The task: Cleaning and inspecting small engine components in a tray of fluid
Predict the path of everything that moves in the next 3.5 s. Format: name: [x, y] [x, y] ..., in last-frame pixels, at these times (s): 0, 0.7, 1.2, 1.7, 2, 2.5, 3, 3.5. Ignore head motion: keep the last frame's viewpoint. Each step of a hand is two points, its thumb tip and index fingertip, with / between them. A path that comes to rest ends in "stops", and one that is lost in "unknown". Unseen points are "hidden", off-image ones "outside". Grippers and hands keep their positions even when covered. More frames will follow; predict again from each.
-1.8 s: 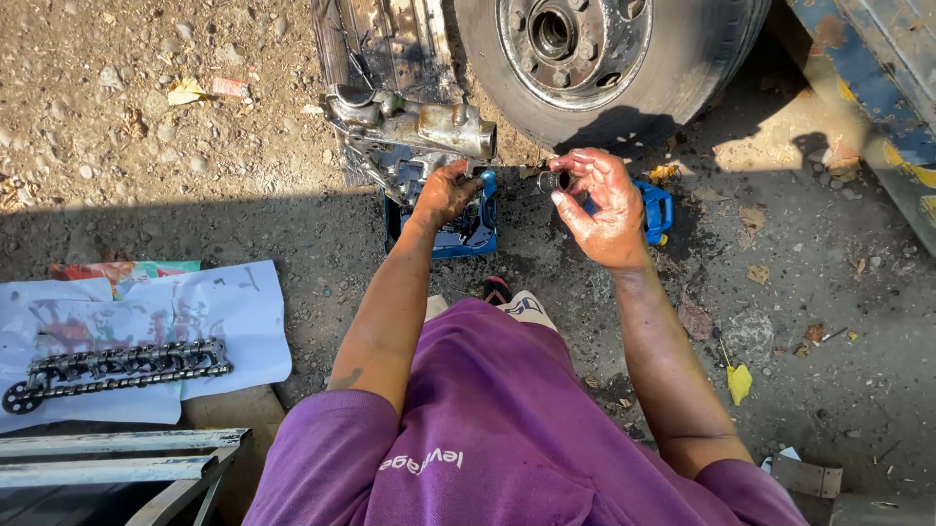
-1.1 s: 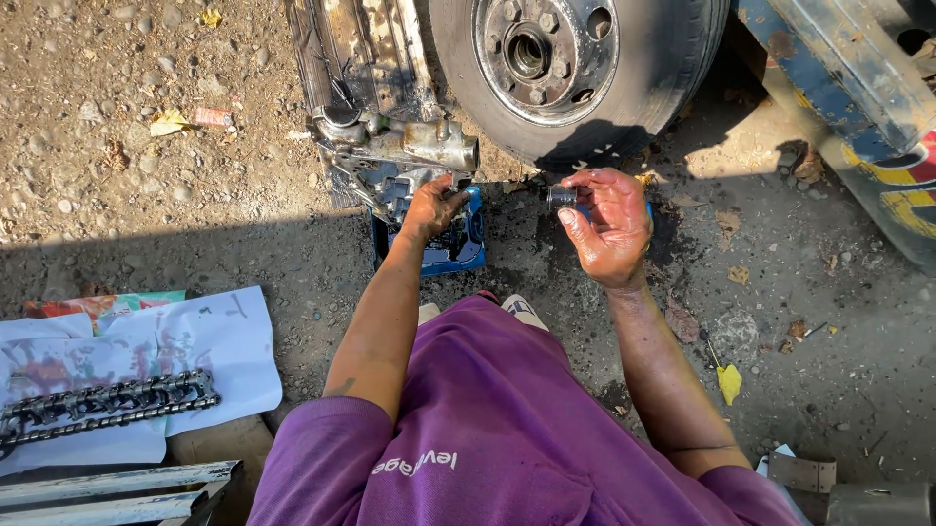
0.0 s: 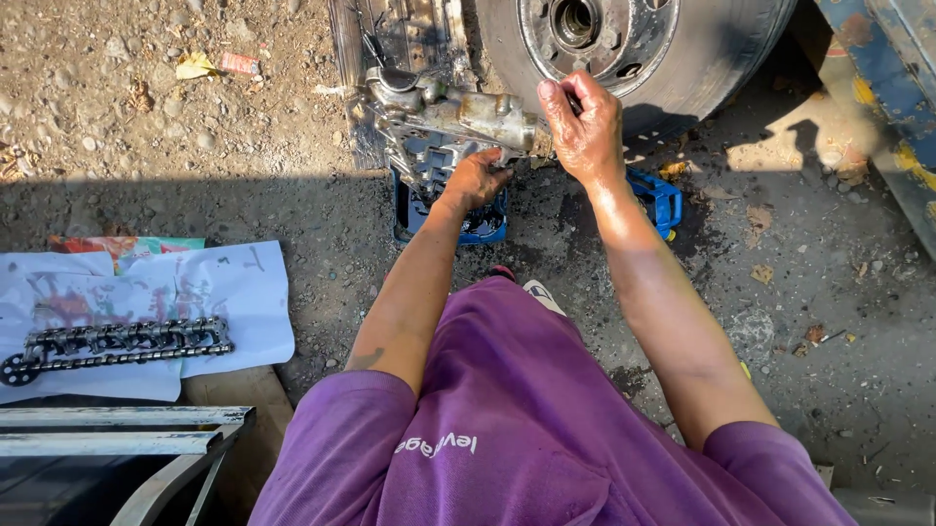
small dark metal sleeve: [572, 99] [562, 64] [557, 44] [554, 41] hidden hidden hidden [551, 29]
long aluminium engine housing: [439, 134] [479, 98] [464, 96] [452, 90] [456, 97] [502, 99] [515, 95] [473, 79]
green scouring sponge: hidden [502, 126] [485, 127] [468, 128] [392, 173] [356, 171] [394, 161] hidden
left hand: [506, 175]/[499, 156] [506, 142]/[504, 127] [520, 144]/[519, 114] [471, 132]/[472, 130] [404, 179]/[395, 162] [359, 183]/[357, 172] [406, 167]/[406, 155] [424, 142]/[428, 164]
right hand: [543, 87]/[555, 105] [558, 28]/[590, 64] [530, 27]/[563, 59] [526, 21]/[552, 60] [520, 30]/[556, 61] [583, 36]/[606, 34] [584, 24]/[608, 25] [522, 28]/[556, 37]

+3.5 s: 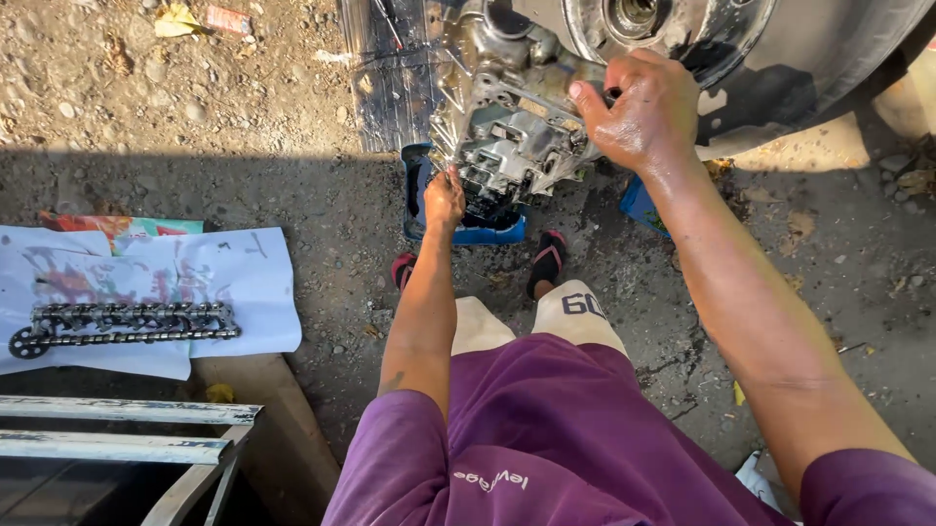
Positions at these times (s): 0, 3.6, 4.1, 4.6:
long aluminium engine housing: [512, 117] hidden [580, 63] [570, 57]
green scouring sponge: hidden [509, 216] [596, 133] [573, 128]
left hand: [450, 168]/[454, 188] [522, 212]/[511, 206] [610, 137]/[587, 105] [587, 121]/[558, 100]

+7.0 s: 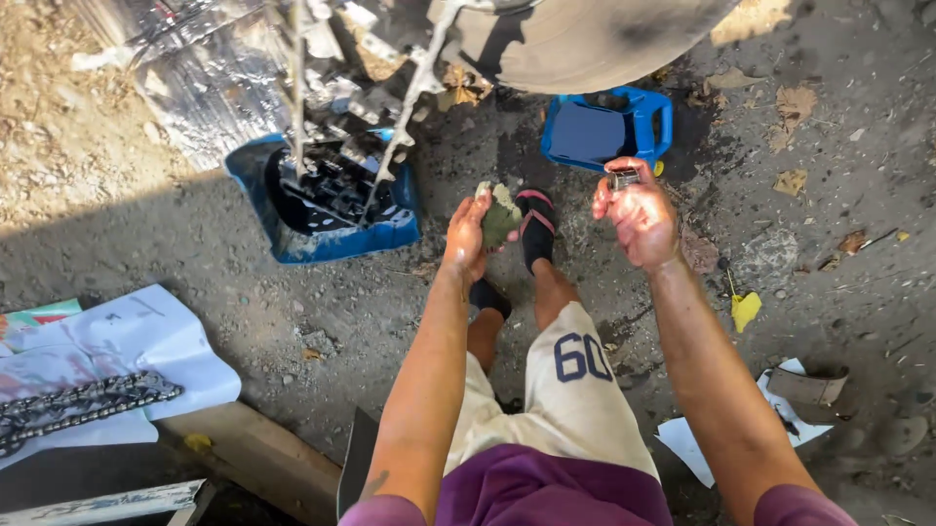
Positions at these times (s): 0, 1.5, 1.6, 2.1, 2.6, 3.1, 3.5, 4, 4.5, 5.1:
small dark metal sleeve: [624, 178] hidden hidden hidden hidden [615, 157] [612, 156] [615, 152] [617, 154] [611, 166]
green scouring sponge: [499, 218] hidden hidden [594, 138] [603, 144] [612, 144] [604, 153] [594, 140] [608, 149] [604, 141]
left hand: [483, 190]/[485, 203] [583, 177]/[589, 151] [571, 150]/[560, 144] [605, 130]/[597, 133] [603, 132]/[596, 144] [614, 147]/[613, 147] [608, 151]/[612, 148] [603, 144]/[602, 133] [613, 151]/[614, 152] [603, 149]/[602, 157]
right hand: [627, 189]/[611, 165] [603, 153]/[607, 156] [586, 157]/[597, 145] [604, 149]/[610, 142] [595, 162]/[594, 158] [605, 156]/[606, 156] [599, 159]/[602, 151] [611, 158]/[617, 146] [613, 158]/[620, 154] [610, 171]/[612, 163]

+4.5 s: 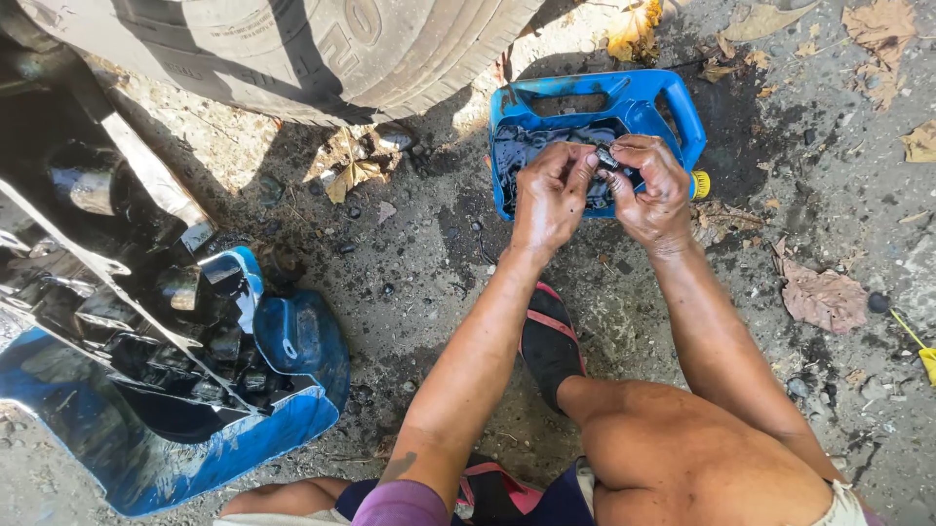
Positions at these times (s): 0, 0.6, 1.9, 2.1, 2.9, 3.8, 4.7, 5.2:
small dark metal sleeve: [607, 159] [599, 182] [610, 151] [607, 161] [587, 144] [583, 117] [569, 135] [586, 121]
green scouring sponge: [585, 155] [572, 143] hidden hidden [566, 192] stops
left hand: [594, 155]/[597, 156] [573, 156]/[578, 172] [601, 167]/[598, 179] [587, 157]/[586, 184] [567, 152]/[569, 151] [551, 135]/[554, 123] [594, 144]/[572, 114] [561, 106]/[567, 116]
right hand: [600, 169]/[611, 157] [602, 191]/[600, 176] [619, 155]/[612, 140] [594, 173]/[599, 152] [597, 152]/[590, 133] [608, 109]/[594, 89] [598, 109]/[562, 111] [623, 109]/[580, 101]

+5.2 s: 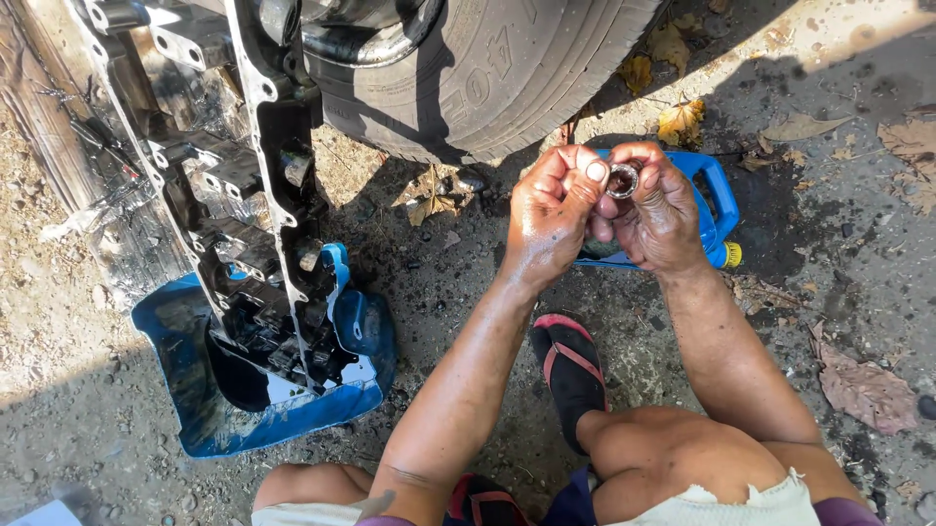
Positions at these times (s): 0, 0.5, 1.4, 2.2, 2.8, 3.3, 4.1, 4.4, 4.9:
small dark metal sleeve: [620, 181] [624, 186] hidden [634, 243] hidden hidden hidden hidden [634, 251]
green scouring sponge: [597, 248] [597, 248] [613, 222] [616, 213] [625, 213] [623, 216] [628, 230] [630, 222] [625, 222]
left hand: [599, 165]/[604, 174] [621, 203]/[624, 194] [604, 219]/[592, 206] [622, 224]/[613, 209] [636, 208]/[627, 217] [616, 193]/[627, 221] [638, 235]/[632, 221] [638, 230]/[629, 210] [626, 226]/[626, 240]
right hand: [654, 176]/[619, 167] [635, 187]/[615, 171] [631, 232]/[639, 222] [640, 229]/[633, 226] [631, 233]/[625, 233] [622, 233]/[624, 228] [636, 216]/[628, 225] [630, 224]/[619, 229] [625, 252]/[626, 255]

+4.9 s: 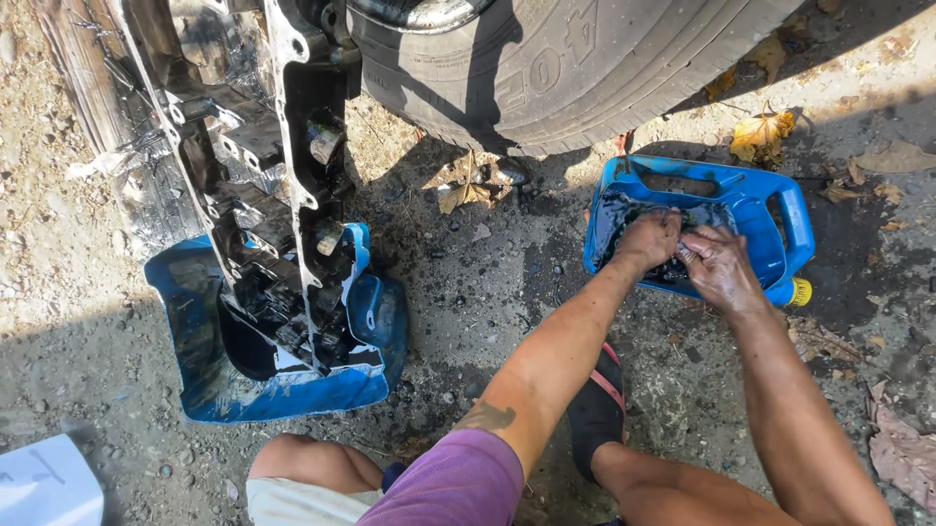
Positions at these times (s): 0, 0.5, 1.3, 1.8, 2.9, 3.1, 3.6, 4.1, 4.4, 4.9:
small dark metal sleeve: [684, 245] [706, 208] [705, 194] [718, 193] [708, 201] [716, 204] [729, 189] [747, 205] [745, 211] [727, 220]
green scouring sponge: [677, 211] [671, 211] [682, 183] [669, 186] [668, 181] [661, 182] [719, 187] [670, 201] hidden hidden
left hand: [678, 217]/[673, 230] [667, 184]/[644, 186] [695, 176]/[693, 184] [667, 181]/[670, 164] [656, 162]/[668, 154] [664, 172]/[655, 144] [727, 179]/[729, 182] [679, 213]/[683, 161] [756, 226]/[776, 199] [743, 198]/[742, 203]
right hand: [674, 245]/[674, 248] [735, 200]/[719, 214] [712, 198]/[705, 190] [715, 206]/[743, 167] [751, 187]/[702, 183] [757, 192]/[705, 183] [732, 208]/[705, 197] [788, 204]/[757, 186] [781, 206]/[764, 202] [748, 212]/[730, 206]

